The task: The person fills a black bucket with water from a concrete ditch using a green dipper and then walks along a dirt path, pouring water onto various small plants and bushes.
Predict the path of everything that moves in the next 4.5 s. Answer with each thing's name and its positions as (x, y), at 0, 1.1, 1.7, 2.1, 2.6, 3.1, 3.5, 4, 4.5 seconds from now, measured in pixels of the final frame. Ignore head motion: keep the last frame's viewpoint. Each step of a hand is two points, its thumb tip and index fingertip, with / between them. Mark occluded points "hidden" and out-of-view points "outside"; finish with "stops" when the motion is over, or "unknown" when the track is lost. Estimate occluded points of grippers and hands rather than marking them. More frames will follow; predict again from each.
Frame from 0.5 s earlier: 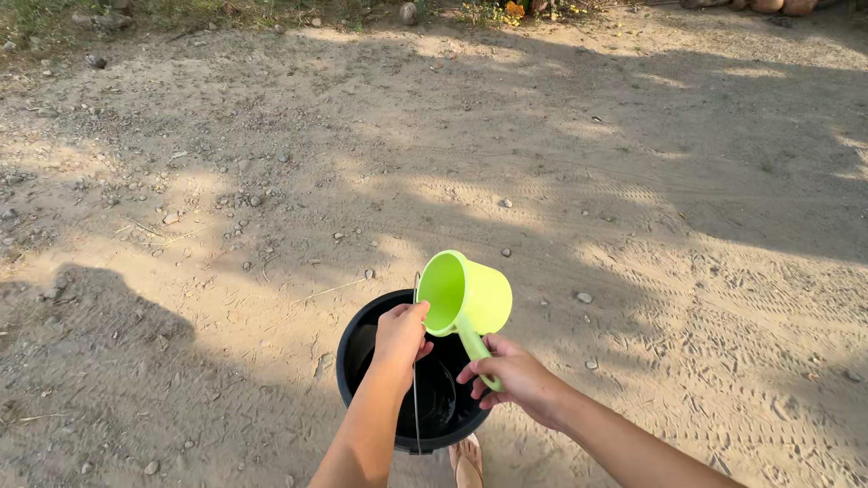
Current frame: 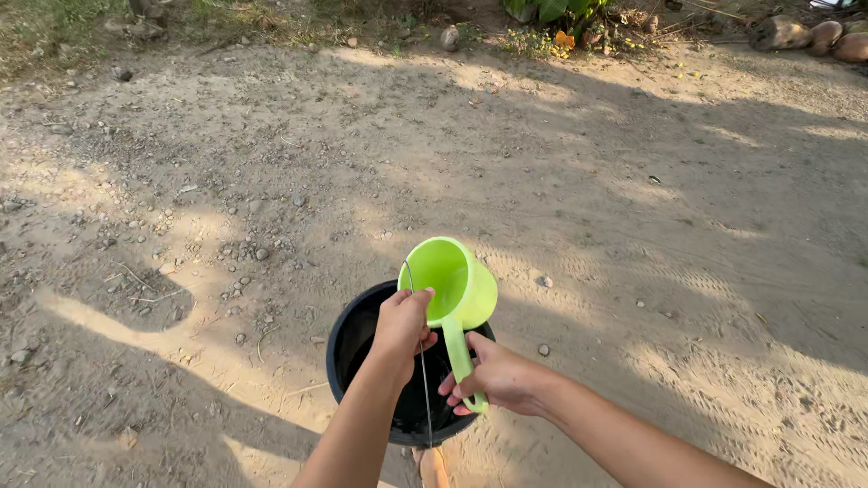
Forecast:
black bucket with wire handle: (410, 362) (356, 96) (241, 21) (148, 7) outside outside outside outside outside
green plastic dipper: (450, 294) (402, 76) (309, 45) outside outside outside outside outside outside
left hand: (426, 292)/(430, 301) (356, 66)/(360, 75) outside/(250, 7) outside outside outside outside outside outside
right hand: (457, 391)/(447, 346) (397, 118)/(401, 117) (296, 65)/(302, 66) (185, 23)/(185, 23) (45, 9)/(47, 10) outside outside outside outside

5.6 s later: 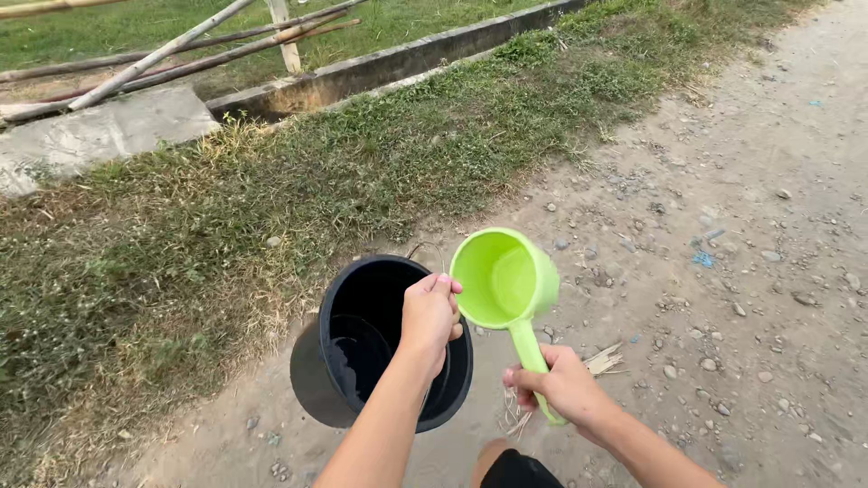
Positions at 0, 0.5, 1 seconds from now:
black bucket with wire handle: (381, 343) (441, 123) (384, 26)
green plastic dipper: (506, 290) (460, 67) outside
left hand: (442, 274)/(455, 289) (422, 90)/(430, 94) (404, 9)/(409, 8)
right hand: (506, 377)/(510, 379) (441, 110)/(440, 109) (407, 18)/(408, 17)

